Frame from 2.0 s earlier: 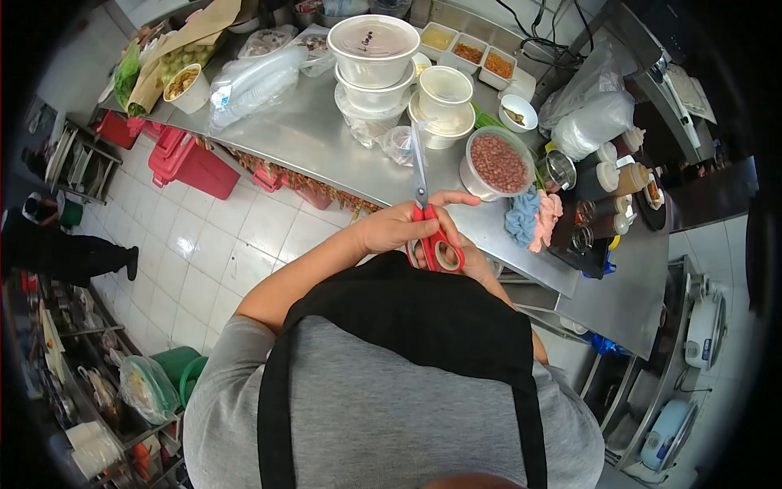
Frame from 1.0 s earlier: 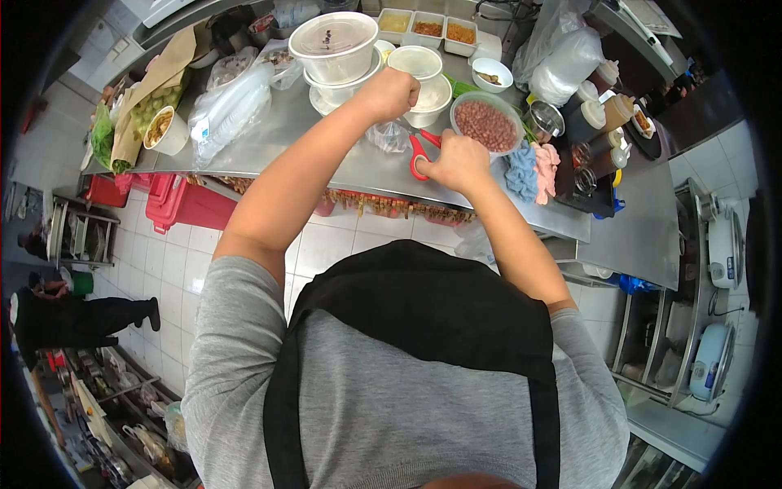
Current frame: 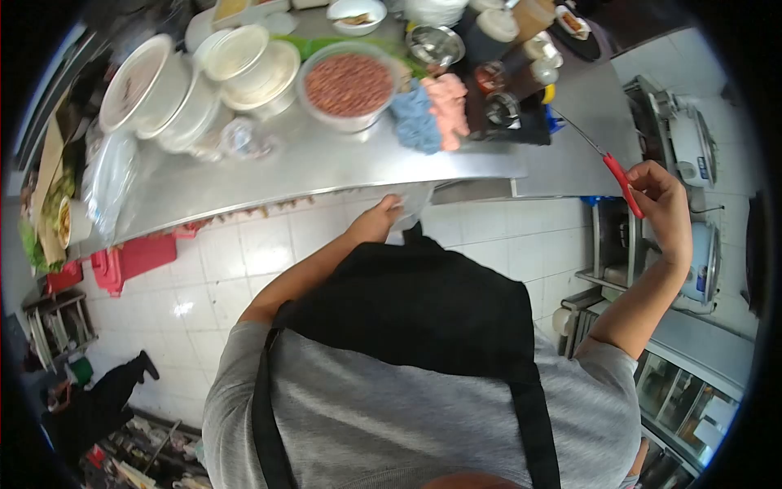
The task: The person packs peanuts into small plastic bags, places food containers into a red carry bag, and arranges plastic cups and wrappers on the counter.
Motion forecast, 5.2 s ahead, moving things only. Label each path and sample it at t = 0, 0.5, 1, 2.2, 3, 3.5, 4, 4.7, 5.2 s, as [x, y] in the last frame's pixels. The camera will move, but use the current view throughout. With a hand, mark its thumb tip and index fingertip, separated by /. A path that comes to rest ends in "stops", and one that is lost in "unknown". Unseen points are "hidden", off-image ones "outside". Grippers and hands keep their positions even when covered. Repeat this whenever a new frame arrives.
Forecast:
red-handled scissors: [615, 169] [581, 71] [546, 38] hidden hidden hidden hidden hidden hidden
clear tub of peanuts: [348, 87] [348, 87] [348, 87] [221, 305] hidden hidden hidden hidden hidden
left hand: [390, 221]/[402, 210] [416, 212]/[412, 202] [343, 111]/[308, 131] [189, 397]/[182, 339] unknown
right hand: [633, 192]/[632, 182] [598, 72]/[597, 68] [547, 1]/[546, 1] [267, 330]/[248, 375] unknown

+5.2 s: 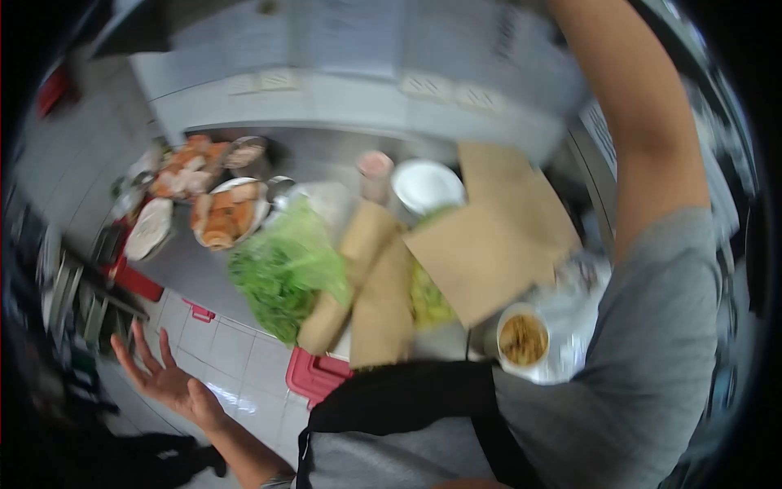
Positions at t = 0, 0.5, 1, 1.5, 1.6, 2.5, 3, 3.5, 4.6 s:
red carry bag: hidden hidden hidden hidden hidden [581, 371] [578, 370] [581, 421] [654, 403]

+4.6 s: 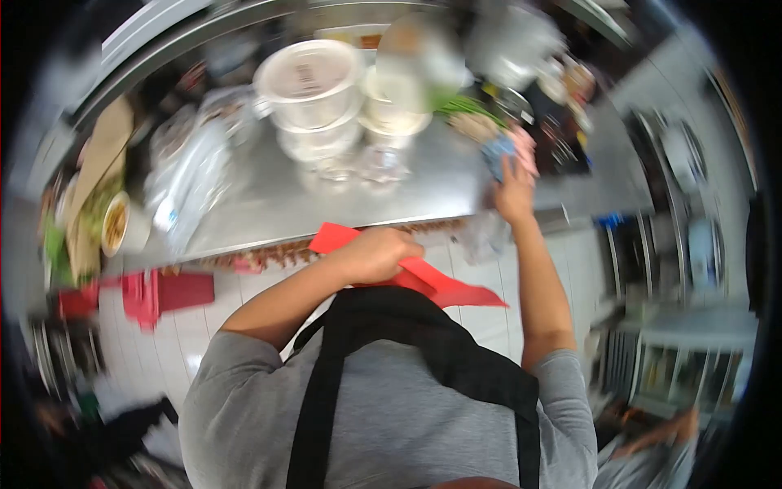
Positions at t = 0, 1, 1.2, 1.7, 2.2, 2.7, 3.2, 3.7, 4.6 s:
red carry bag: [418, 275] [471, 234] [487, 274] [458, 334] [408, 364] [334, 336] [313, 380] [337, 308] [407, 284]
left hand: [399, 269]/[415, 262] [456, 298]/[440, 244] [464, 285]/[469, 272] [457, 336]/[460, 327] [393, 360]/[395, 353] [235, 355]/[242, 351] [347, 364]/[312, 346] [314, 380]/[294, 362] [337, 345]/[319, 303]
right hand: [500, 186]/[506, 162] [500, 217]/[494, 182] [511, 237]/[517, 206] [459, 319]/[456, 312] [410, 355]/[412, 347] [429, 315]/[421, 312] [332, 316]/[319, 303] [386, 268]/[365, 242] [481, 213]/[488, 165]

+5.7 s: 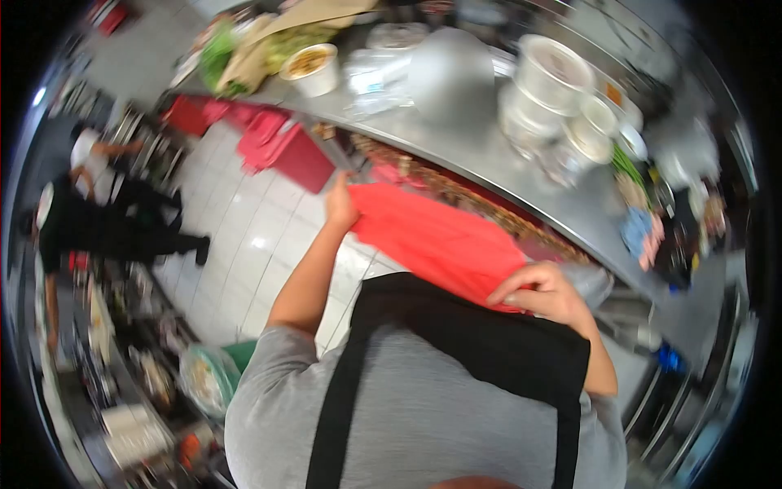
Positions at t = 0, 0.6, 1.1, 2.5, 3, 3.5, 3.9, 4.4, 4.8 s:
red carry bag: [437, 242] [453, 166] [393, 120] [405, 102] [423, 107] [409, 105] [402, 105] [391, 106] [384, 103]
stack of two large white lidded tubs: [547, 81] [547, 81] [547, 81] [556, 83] [630, 176] [619, 162] stops
plastic-wrapped food container: [523, 130] [523, 130] [523, 130] [523, 130] [523, 130] [523, 130] [531, 116] [537, 122] [531, 112]
left hand: [361, 200]/[358, 174] [359, 169]/[370, 139] [358, 166]/[344, 115] [353, 124]/[344, 92] [362, 124]/[356, 92] [354, 126]/[341, 95] [358, 130]/[343, 103] [350, 133]/[337, 108] [346, 129]/[335, 103]
right hand: [517, 291]/[502, 283] [569, 195]/[562, 167] [425, 133]/[402, 103] [566, 111]/[562, 115] [632, 219]/[625, 217] [602, 205]/[601, 216] [524, 99]/[544, 110] [535, 105]/[542, 108] [538, 93]/[540, 89]

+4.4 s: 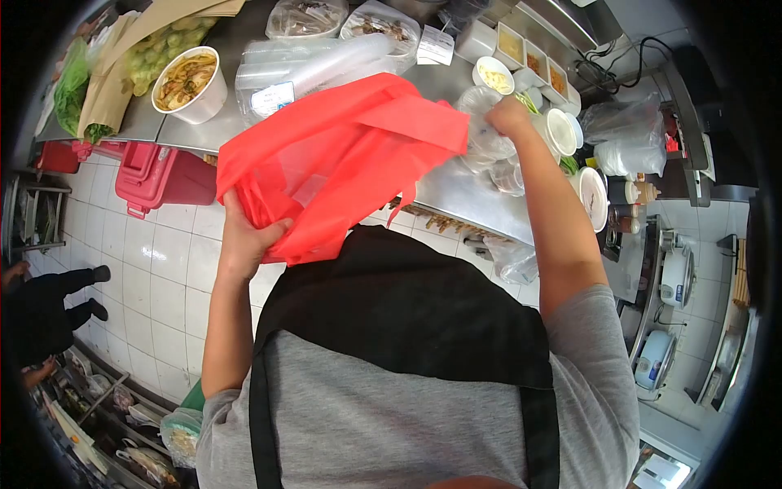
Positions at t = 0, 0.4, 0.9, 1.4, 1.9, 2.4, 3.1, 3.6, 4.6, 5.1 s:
red carry bag: [336, 161] [327, 158] [430, 142] [414, 161] [422, 143] [446, 137] [453, 133] [409, 168] [422, 140] [479, 149]
stack of two large white lidded tubs: [589, 199] [589, 199] [589, 199] [589, 199] [589, 199] [589, 199] [582, 224] [506, 123] [402, 138] [402, 138]
plastic-wrapped food container: [485, 126] [485, 123] [592, 123] [441, 134] [450, 122] [453, 115] stops
left hand: [289, 219]/[252, 169] [282, 215]/[247, 163] [382, 165]/[357, 104] [402, 198]/[376, 128] [381, 191]/[338, 124] [408, 187]/[384, 121] [400, 202]/[379, 124] [387, 199]/[368, 129] [359, 186]/[365, 121] [382, 159]/[416, 104]
right hand: [491, 114]/[495, 114] [504, 111]/[504, 102] [642, 115]/[639, 110] [473, 122]/[474, 116] [467, 101]/[468, 97] [535, 197]/[538, 191] [583, 252]/[583, 244] [529, 154]/[521, 133] [476, 135]/[481, 126] [583, 165]/[583, 168]

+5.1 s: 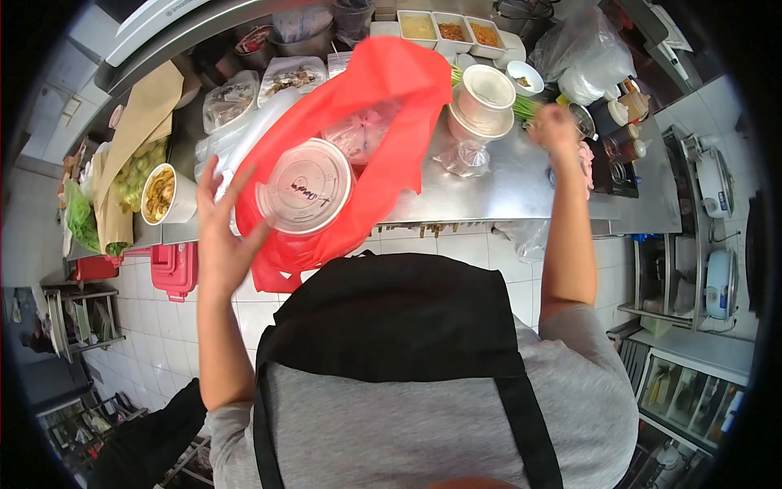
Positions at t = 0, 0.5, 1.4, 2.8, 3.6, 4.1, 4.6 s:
red carry bag: [348, 165] [354, 161] [315, 172] [361, 137] [372, 141] stops
small lidded cup stacked on white bowl: [483, 103] [514, 117] [382, 81] [362, 75] [376, 89] stops
left hand: [265, 219]/[258, 168] [298, 113]/[337, 98] [314, 53]/[320, 37] [379, 119]/[405, 82] [452, 240]/[453, 213] [429, 227]/[424, 193] [427, 243]/[432, 196]
right hand: [528, 108]/[535, 112] [540, 137]/[535, 136] [433, 91]/[421, 94] [464, 29]/[466, 30] [577, 135]/[577, 134] [588, 146]/[588, 147] [587, 198]/[587, 195]

